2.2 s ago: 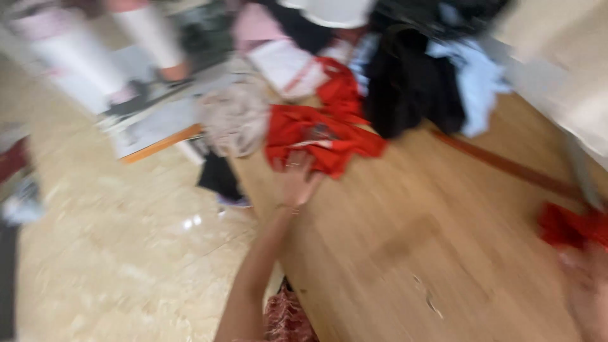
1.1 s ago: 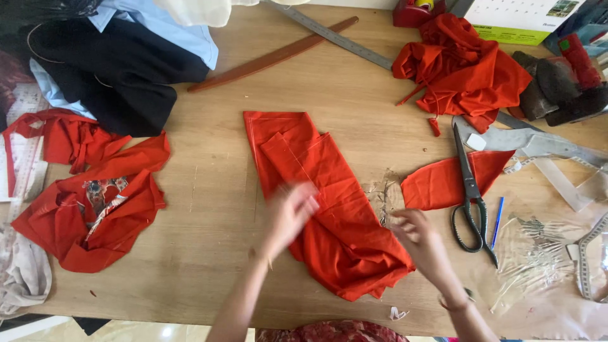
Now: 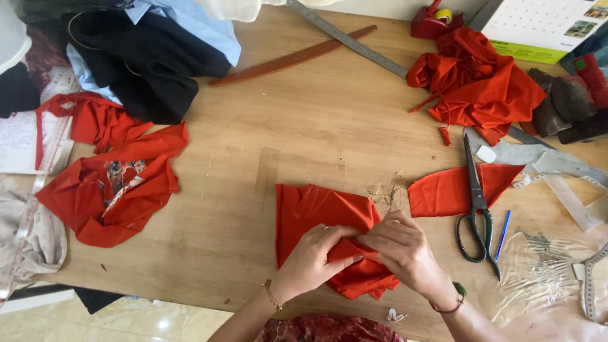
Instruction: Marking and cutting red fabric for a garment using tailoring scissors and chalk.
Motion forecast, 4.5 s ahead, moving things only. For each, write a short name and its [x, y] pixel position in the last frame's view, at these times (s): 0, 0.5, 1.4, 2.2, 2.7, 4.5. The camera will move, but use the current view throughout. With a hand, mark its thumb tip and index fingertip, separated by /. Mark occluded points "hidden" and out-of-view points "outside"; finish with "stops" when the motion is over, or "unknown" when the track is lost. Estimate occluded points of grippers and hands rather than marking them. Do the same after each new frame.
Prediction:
red fabric panel with chalk line: [328, 237] [343, 272] [237, 182] [260, 183] [289, 208] [298, 184]
red fabric panel with printed graphic: [114, 188] [114, 188] [114, 188] [114, 188] [114, 188] [193, 239]
left hand: [358, 263]/[351, 234] [348, 324]/[344, 289] [188, 302]/[189, 278] [286, 221]/[277, 209] [337, 265]/[326, 240] [142, 188]/[171, 182]
right hand: [369, 249]/[365, 240] [412, 254]/[395, 258] [361, 208]/[362, 200] [328, 238]/[324, 229] [357, 272]/[351, 251] [360, 316]/[375, 303]

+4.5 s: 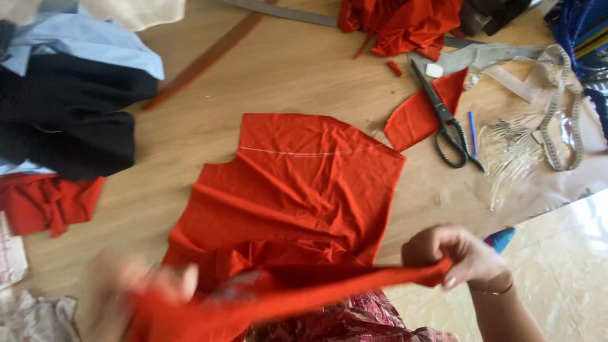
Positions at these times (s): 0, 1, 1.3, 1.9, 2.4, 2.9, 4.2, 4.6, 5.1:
red fabric panel with printed graphic: [266, 299] [353, 228] [395, 230] [350, 223] [346, 226] [353, 221] [351, 221] stops
left hand: [173, 275]/[196, 251] [392, 219]/[387, 194] [386, 210]/[373, 203] [361, 187]/[355, 165] [396, 196]/[385, 173] [394, 166]/[383, 156] [403, 181]/[403, 161] [407, 181]/[405, 160] [409, 179]/[406, 159]
right hand: [440, 283]/[439, 264] [437, 214]/[446, 213] [464, 190]/[468, 181] [406, 167]/[408, 158] [401, 162]/[405, 155] [412, 187]/[415, 171] [412, 186]/[416, 171] [413, 186]/[416, 172] [422, 182]/[424, 169]

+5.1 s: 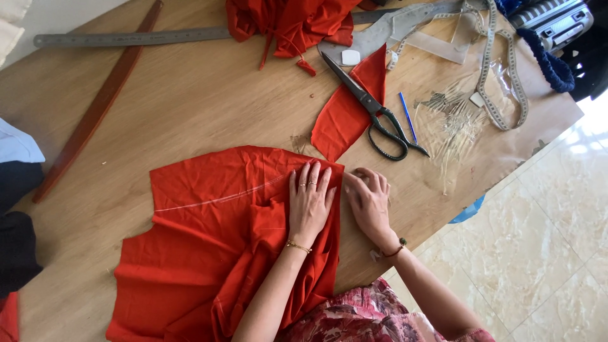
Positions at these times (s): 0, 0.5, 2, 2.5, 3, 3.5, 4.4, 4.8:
red fabric panel with chalk line: [209, 220] [209, 220] [126, 258] [174, 260] stops
red fabric panel with printed graphic: [274, 252] [274, 255] [168, 295] [167, 302] [85, 341] stops
black tailoring scissors: [371, 105] [371, 105] [371, 105] [371, 105] [371, 105] [370, 116] [393, 121] [372, 219]
left hand: [334, 188]/[327, 166] [333, 188]/[321, 167] [202, 301]/[166, 281] [198, 329]/[199, 326] outside [267, 325]/[243, 299] [285, 241]/[278, 234] [284, 246]/[278, 238]
right hand: [347, 189]/[347, 175] [338, 191]/[342, 168] [286, 269]/[283, 249] [273, 264]/[270, 246] [283, 276]/[280, 254] [366, 175]/[370, 158] [397, 167]/[389, 140] [382, 229]/[365, 229]

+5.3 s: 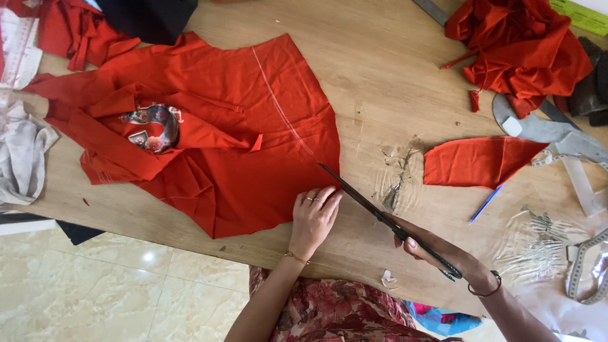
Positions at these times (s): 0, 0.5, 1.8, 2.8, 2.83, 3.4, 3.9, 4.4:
red fabric panel with chalk line: [242, 143] [244, 143] [243, 143] [226, 133] [225, 132] [225, 130] [231, 136] [234, 138]
black tailoring scissors: [394, 226] [384, 217] [354, 200] [302, 182] [300, 182] [285, 170] [271, 144] [271, 138]
left hand: [337, 201]/[339, 191] [337, 200]/[339, 191] [331, 198]/[333, 190] [287, 209]/[292, 206] [285, 209]/[290, 206] [272, 209]/[276, 206] [267, 206]/[272, 205] [265, 207]/[269, 205]
right hand: [405, 244]/[388, 217] [394, 236]/[380, 209] [356, 213]/[349, 191] [302, 195]/[308, 184] [300, 193]/[307, 183] [284, 182]/[294, 185] [274, 160]/[277, 162] [272, 156]/[277, 161]

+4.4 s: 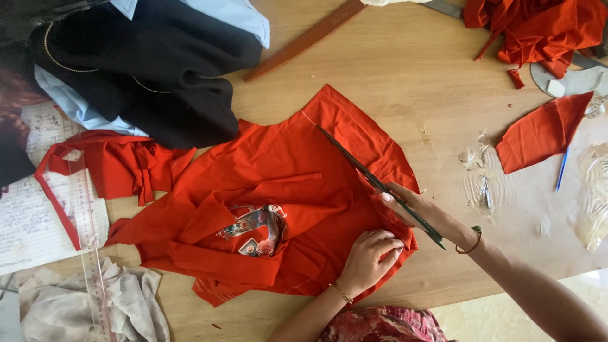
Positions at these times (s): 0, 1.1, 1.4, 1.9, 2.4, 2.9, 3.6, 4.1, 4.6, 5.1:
red fabric panel with chalk line: [309, 190] [308, 209] stops
black tailoring scissors: [378, 183] [360, 167] [359, 166] [359, 166] [388, 168] [498, 200] [500, 186] [513, 176] [543, 138] [535, 144]
curved red fabric offcut: [541, 133] [541, 133] [541, 133] [541, 133] [541, 133] [541, 133] [541, 133] [541, 133] [570, 111] [551, 122]
tapered red fabric strip: hidden hidden hidden hidden [378, 132] [405, 143] [405, 133] [439, 126] [472, 129] [541, 151]
left hand: [399, 249]/[400, 246] [304, 135]/[288, 112] [303, 134]/[289, 112] [303, 133]/[288, 112] [305, 133]/[290, 110] [304, 129]/[290, 109] [426, 183]/[416, 148] [458, 156]/[447, 133] [491, 164]/[477, 140] [477, 198]/[479, 182]
right hand: [383, 199]/[377, 199] [360, 187]/[356, 194] [360, 178]/[358, 186] [357, 174]/[363, 186] [383, 174]/[384, 180] [482, 211]/[501, 205] [504, 216]/[521, 188] [517, 201]/[531, 176] [539, 162]/[560, 137] [502, 165]/[504, 142]

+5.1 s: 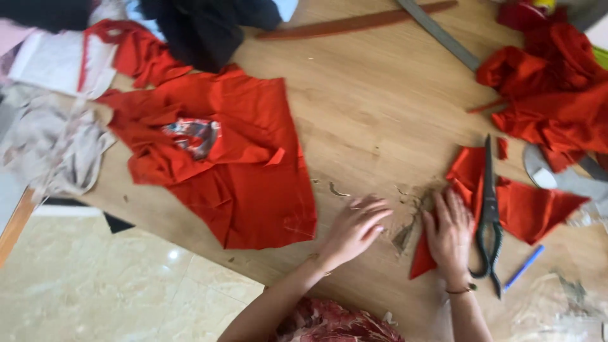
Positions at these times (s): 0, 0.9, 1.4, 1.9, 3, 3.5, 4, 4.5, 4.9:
red fabric panel with chalk line: [242, 161] [204, 164] [238, 175] stops
red fabric panel with printed graphic: [190, 141] [190, 141] [190, 141] [189, 145] [130, 91] [198, 146] [200, 138] stops
tapered red fabric strip: [451, 204] [416, 199] stops
left hand: [381, 226]/[386, 209] [287, 248]/[276, 212] [178, 187]/[188, 177] [188, 136]/[188, 118] outside [137, 214]/[132, 215] [148, 202]/[152, 201] [184, 188]/[192, 161] [142, 140]/[151, 137]
right hand: [425, 213]/[437, 192] [275, 217]/[266, 200] [328, 199]/[336, 184] [249, 151]/[255, 151] [287, 89]/[280, 98] [289, 202]/[286, 200] [225, 212]/[235, 195] [237, 209]/[236, 204] [251, 195]/[256, 190]

